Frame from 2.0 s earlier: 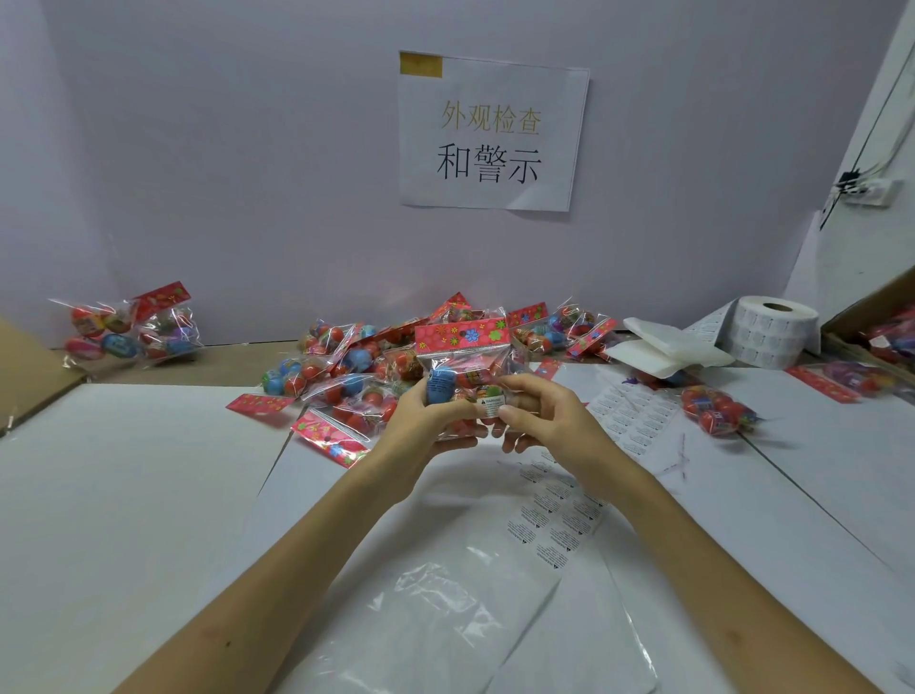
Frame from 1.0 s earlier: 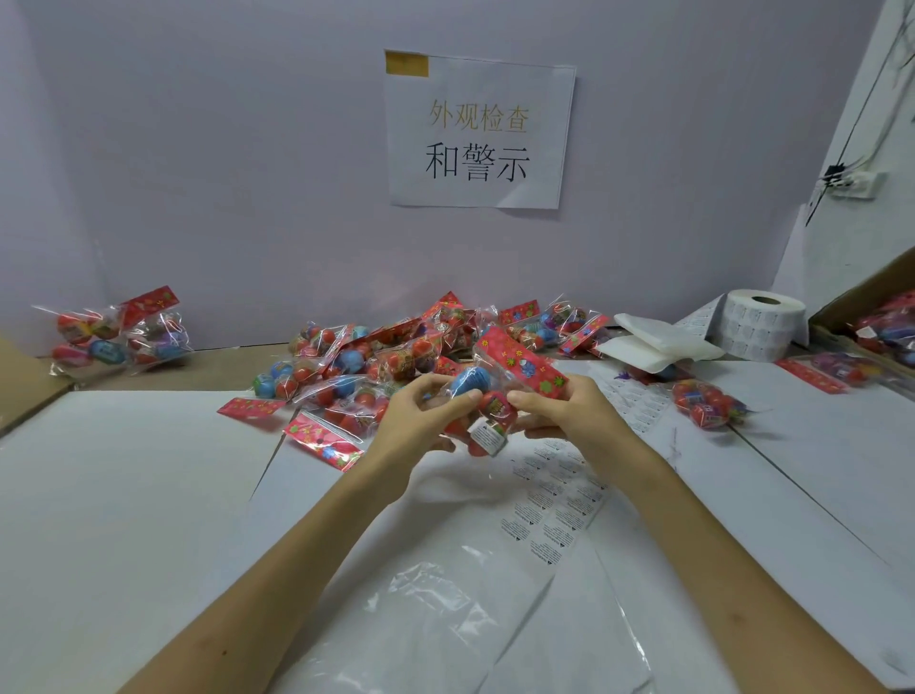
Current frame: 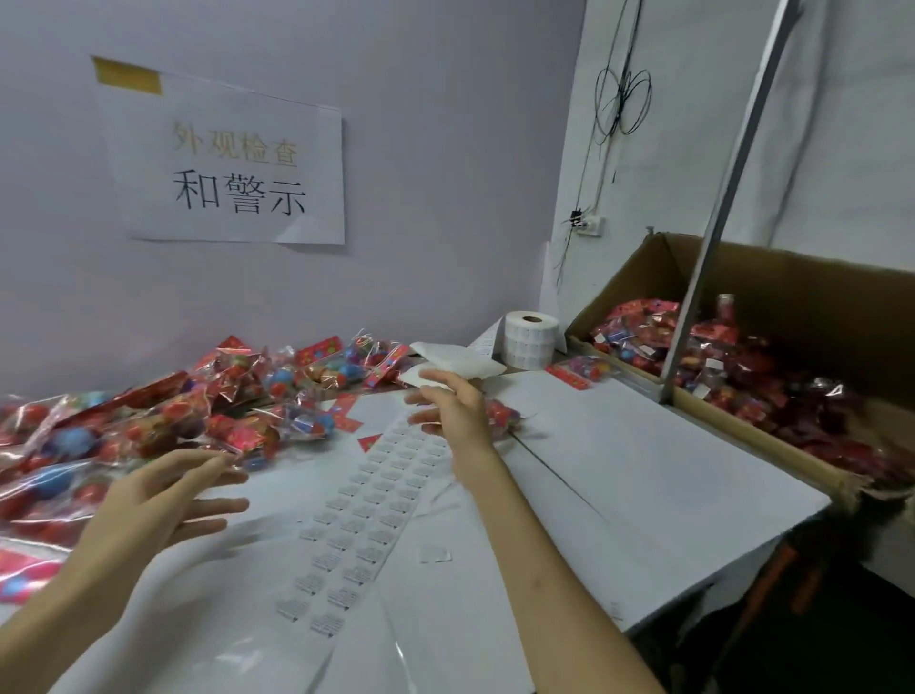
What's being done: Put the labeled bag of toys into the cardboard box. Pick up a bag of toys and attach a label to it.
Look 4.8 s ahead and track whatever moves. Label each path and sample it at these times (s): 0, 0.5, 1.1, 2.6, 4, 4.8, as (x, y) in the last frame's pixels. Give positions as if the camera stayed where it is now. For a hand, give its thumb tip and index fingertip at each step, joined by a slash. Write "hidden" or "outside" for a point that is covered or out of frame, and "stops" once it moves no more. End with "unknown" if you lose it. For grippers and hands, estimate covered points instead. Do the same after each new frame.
toy bag with red and pink eggs: (40, 532) (56, 515) (131, 437) (219, 455) (268, 498) (285, 496)
left hand: (226, 459)/(240, 454) (166, 510)/(129, 461) (75, 427)/(79, 415) (239, 463)/(251, 474) (257, 470)/(267, 515) (293, 504)/(277, 529)
right hand: (422, 394)/(417, 377) (334, 476)/(331, 440) (332, 475)/(324, 456) (263, 468)/(256, 463) (310, 421)/(311, 427) (318, 412)/(319, 415)

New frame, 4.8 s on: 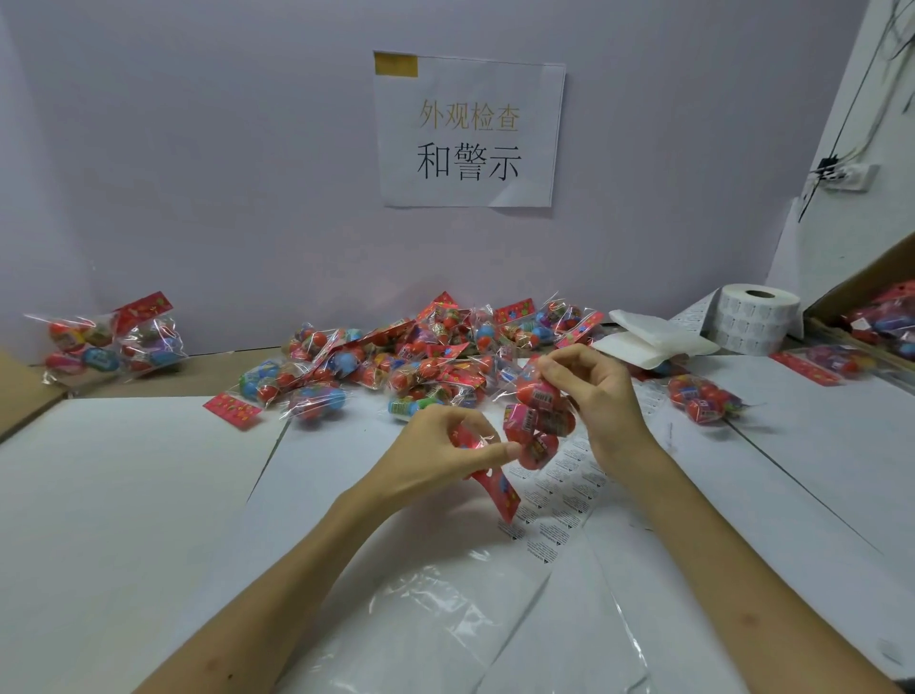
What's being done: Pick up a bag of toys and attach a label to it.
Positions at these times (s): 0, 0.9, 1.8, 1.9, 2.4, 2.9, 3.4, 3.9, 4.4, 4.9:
toy bag with red and pink eggs: (522, 429) (502, 419) (486, 396) (487, 397) (487, 391) (487, 390) (486, 381) (487, 376) (493, 380) (486, 407)
left hand: (521, 439)/(500, 458) (501, 418)/(500, 439) (484, 395)/(490, 412) (483, 394)/(492, 410) (488, 394)/(494, 411) (484, 393)/(493, 406) (467, 370)/(496, 394) (458, 364)/(490, 396) (454, 390)/(459, 381) (462, 376)/(480, 393)
right hand: (538, 363)/(539, 366) (515, 381)/(507, 383) (485, 405)/(481, 400) (486, 407)/(482, 404) (485, 407)/(480, 402) (488, 396)/(479, 406) (505, 399)/(489, 392) (513, 393)/(495, 389) (512, 389)/(510, 383) (515, 388)/(513, 369)

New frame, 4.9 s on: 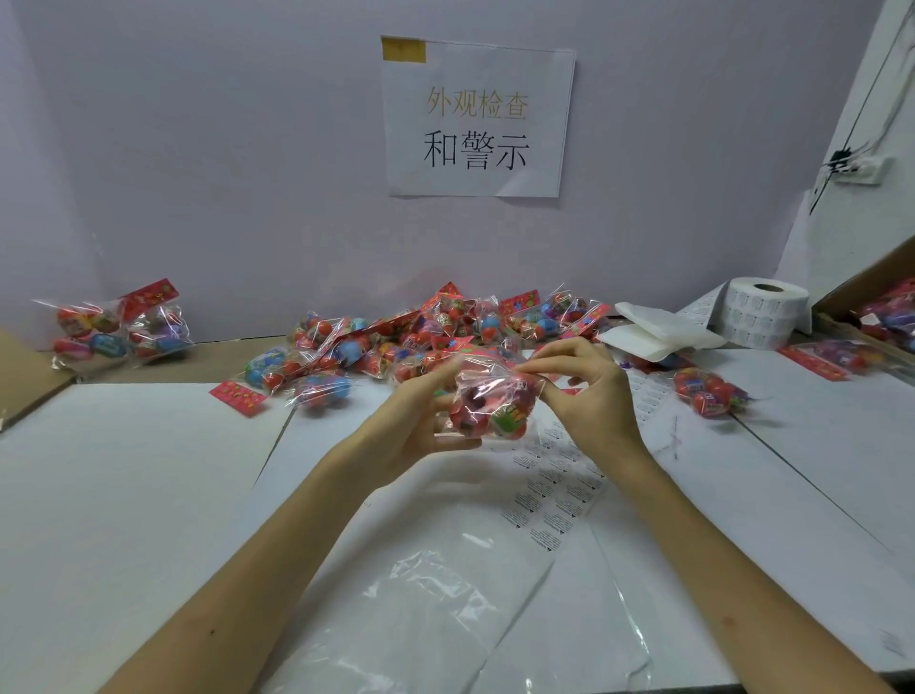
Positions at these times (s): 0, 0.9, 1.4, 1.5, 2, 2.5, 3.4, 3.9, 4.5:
toy bag with red and pink eggs: (492, 396) (439, 417) (428, 396) stops
white label backing strip: (550, 498) (540, 497) (540, 462) (547, 463) (542, 479) (512, 465) (504, 467) stops
left hand: (468, 365)/(486, 382) (427, 398)/(393, 352) (517, 445)/(513, 403) (521, 446)/(518, 401) (532, 429)/(558, 443) (514, 438)/(521, 434) (511, 440)/(517, 416) (510, 447)/(516, 418) (513, 452)/(517, 413)
right hand: (521, 378)/(519, 359) (525, 483)/(519, 405) (551, 420)/(542, 391) (560, 410)/(550, 378) (565, 379)/(557, 361) (531, 398)/(525, 396) (512, 421)/(521, 416) (517, 418)/(522, 416) (531, 396)/(527, 405)

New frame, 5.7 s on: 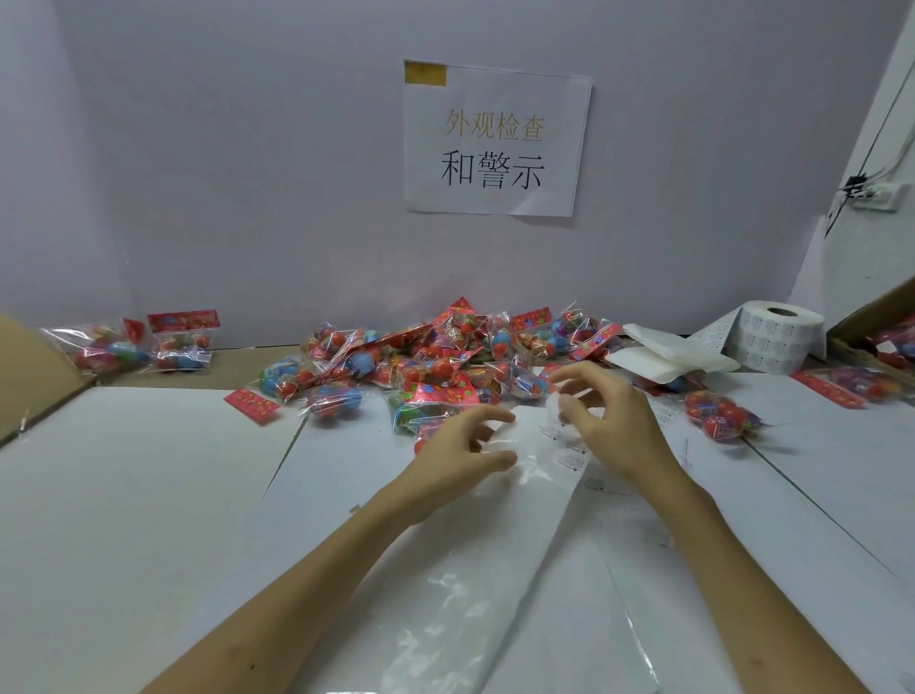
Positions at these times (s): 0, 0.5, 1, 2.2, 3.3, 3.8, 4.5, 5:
toy bag with red and pink eggs: (439, 415) (439, 415) (439, 415) (439, 415) (439, 415) (439, 415) (463, 367) (468, 384)
white label backing strip: (529, 486) (543, 522) stops
small white label sticker: (553, 405) (531, 402) (518, 408) (518, 418) (519, 407) (503, 403) (527, 346) (505, 344)
left hand: (520, 451)/(519, 414) (541, 467)/(559, 471) (514, 430)/(529, 402) (511, 428)/(513, 390) (504, 425)/(513, 406) (422, 382)/(403, 420) (444, 379)/(447, 386) (459, 358)/(488, 398)
right hand: (563, 395)/(549, 384) (544, 383)/(545, 421) (532, 406)/(536, 423) (525, 416)/(528, 414) (525, 409)/(527, 407) (513, 436)/(504, 405) (518, 413)/(527, 358) (529, 402)/(507, 352)

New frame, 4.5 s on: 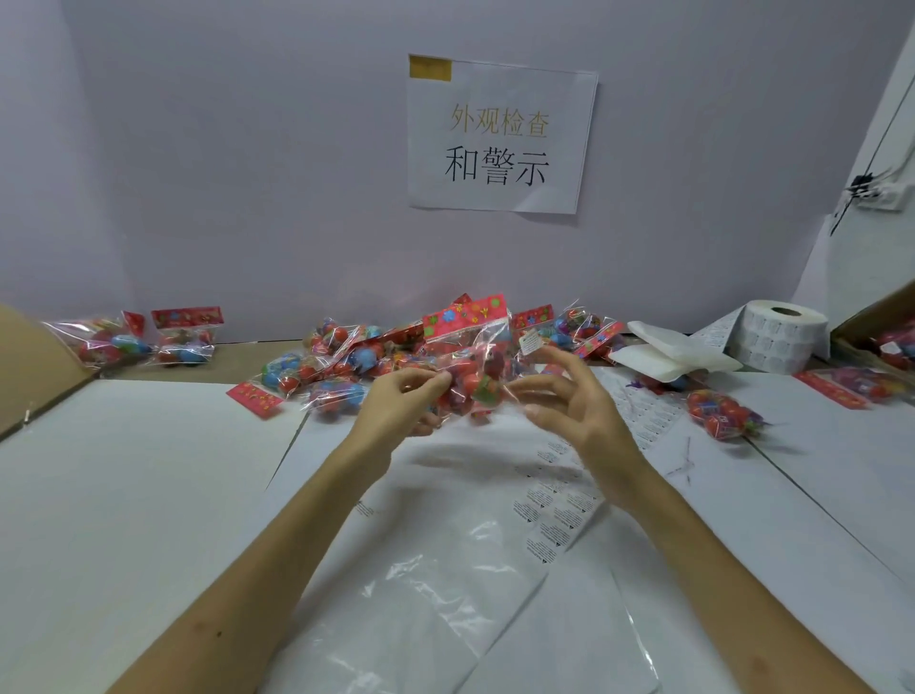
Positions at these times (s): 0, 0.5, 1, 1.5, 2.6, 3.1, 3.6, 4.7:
toy bag with red and pink eggs: (469, 361) (475, 377) (445, 375) (418, 353) (428, 359) (420, 357) (407, 344) (481, 363)
small white label sticker: (530, 342) (509, 340) (537, 333) (487, 366) (478, 380) (478, 381) (461, 365) (516, 402)
left hand: (447, 374)/(450, 382) (462, 354)/(491, 395) (439, 362)/(462, 384) (453, 371)/(460, 363) (462, 373)/(465, 368) (457, 377)/(459, 377) (439, 366)/(450, 362) (496, 392)/(496, 379)
right hand: (521, 410)/(531, 354) (532, 399)/(511, 348) (560, 382)/(532, 347) (521, 409)/(488, 374) (504, 424)/(484, 382) (498, 422)/(483, 384) (537, 393)/(524, 372) (531, 386)/(514, 394)

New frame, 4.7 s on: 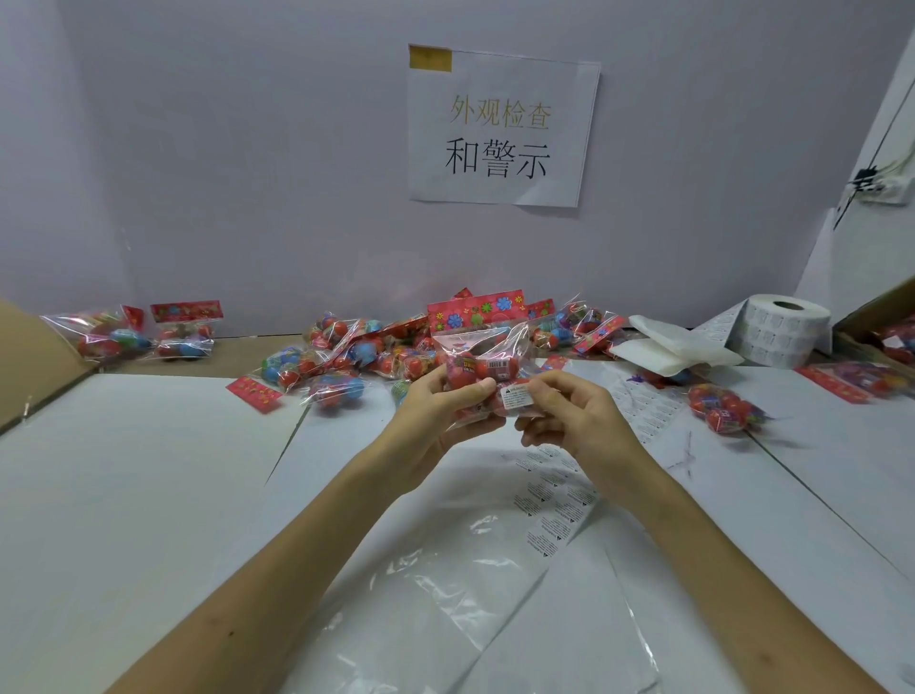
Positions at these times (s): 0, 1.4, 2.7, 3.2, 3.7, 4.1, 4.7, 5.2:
toy bag with red and pink eggs: (482, 355) (500, 363) (489, 366) (504, 378) (525, 397) (499, 366) (496, 362) (529, 385)
small white label sticker: (516, 396) (524, 419) (510, 411) (521, 434) (531, 458) (517, 415) (511, 408) (535, 450)
left hand: (497, 385)/(497, 373) (522, 421)/(500, 371) (507, 395)/(498, 385) (516, 428)/(508, 398) (532, 436)/(523, 407) (508, 401)/(498, 383) (515, 409)/(502, 382) (536, 449)/(525, 400)
right hand: (532, 380)/(514, 387) (516, 396)/(518, 404) (511, 415)/(512, 386) (519, 390)/(510, 388) (523, 397)/(521, 397) (521, 381)/(514, 397) (526, 412)/(512, 384) (530, 387)/(525, 393)

